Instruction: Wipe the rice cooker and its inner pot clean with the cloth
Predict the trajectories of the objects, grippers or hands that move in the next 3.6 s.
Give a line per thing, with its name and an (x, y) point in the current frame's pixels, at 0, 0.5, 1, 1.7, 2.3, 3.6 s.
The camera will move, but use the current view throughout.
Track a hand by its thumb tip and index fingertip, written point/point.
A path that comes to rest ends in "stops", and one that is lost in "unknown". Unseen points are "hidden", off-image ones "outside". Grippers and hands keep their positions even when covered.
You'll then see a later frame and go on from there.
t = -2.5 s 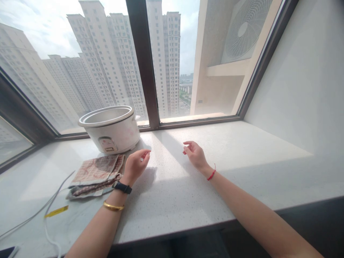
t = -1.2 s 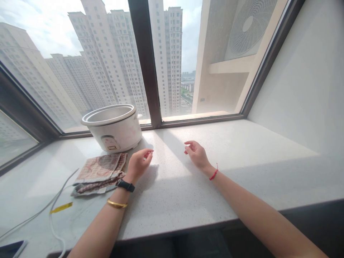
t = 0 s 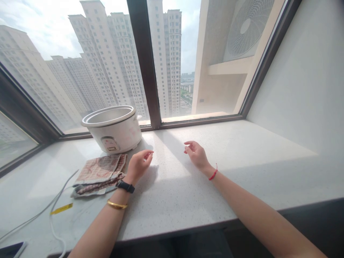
left hand: (150, 155)/(153, 154) (150, 155)/(154, 154) (151, 155)/(154, 154) (151, 156)/(153, 154) (151, 156)/(154, 155) (155, 161)/(156, 163)

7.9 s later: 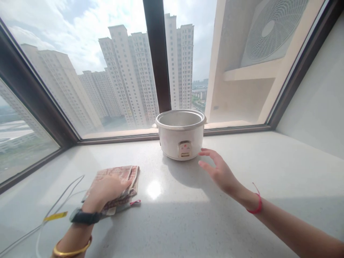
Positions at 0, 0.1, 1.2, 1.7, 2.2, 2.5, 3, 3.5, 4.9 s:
metal inner pot: (181, 120) (181, 120) hidden (175, 98) (137, 171) (159, 186) (183, 184) stops
patterned pink and grey cloth: hidden (135, 192) (230, 198) (231, 200) (233, 189) (232, 184) (185, 181) hidden (184, 194)
right hand: (200, 161)/(199, 155) (193, 174)/(190, 168) (212, 187)/(201, 174) (211, 187)/(201, 173) (225, 192)/(218, 180) (240, 192)/(229, 175) (186, 188)/(181, 186) unknown

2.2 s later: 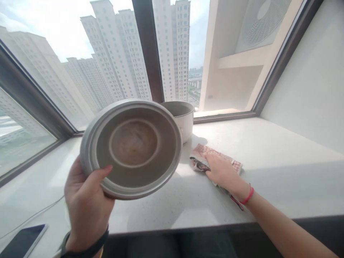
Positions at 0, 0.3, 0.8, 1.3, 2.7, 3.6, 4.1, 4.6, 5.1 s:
metal inner pot: (132, 148) (152, 162) (171, 160) (170, 160) (172, 160) (177, 170) (182, 169) (179, 170) (183, 168)
patterned pink and grey cloth: (215, 165) (212, 159) (176, 161) hidden (174, 170) (181, 137) (166, 126) (150, 176) (160, 175)
left hand: (114, 162)/(98, 146) (135, 172)/(128, 160) (154, 173)/(149, 152) (152, 171)/(149, 148) (148, 167)/(132, 150) (154, 149)/(161, 126) (159, 144)/(158, 142) (129, 150)/(147, 146) (148, 153)/(145, 144)
right hand: (209, 167)/(204, 159) (217, 164)/(210, 152) (176, 166)/(173, 165) unknown

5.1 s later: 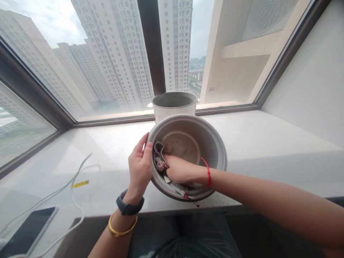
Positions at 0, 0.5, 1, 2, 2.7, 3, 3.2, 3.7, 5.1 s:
metal inner pot: (186, 156) (189, 159) (191, 163) (190, 160) (181, 158) (180, 156) (180, 157) (182, 152) hidden
patterned pink and grey cloth: (163, 163) (177, 140) (185, 142) (200, 148) (215, 160) (225, 161) (231, 161) (240, 161) (169, 144)
left hand: (152, 142)/(148, 134) (155, 143)/(151, 134) (154, 148)/(150, 141) (154, 149)/(149, 142) (149, 144)/(145, 139) (153, 141)/(152, 138) (152, 144)/(148, 142) (173, 166)/(169, 173) unknown
right hand: (165, 171)/(154, 163) (181, 144)/(174, 139) unknown

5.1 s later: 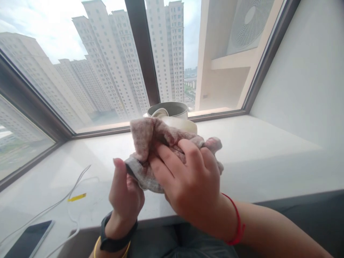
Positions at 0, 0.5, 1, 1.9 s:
metal inner pot: hidden (154, 148) (157, 154) (168, 181)
patterned pink and grey cloth: (159, 150) (171, 189) (203, 149) (159, 140)
right hand: (159, 172)/(152, 159) (172, 195)/(162, 193) (191, 155)/(187, 152) (178, 142)/(158, 149)

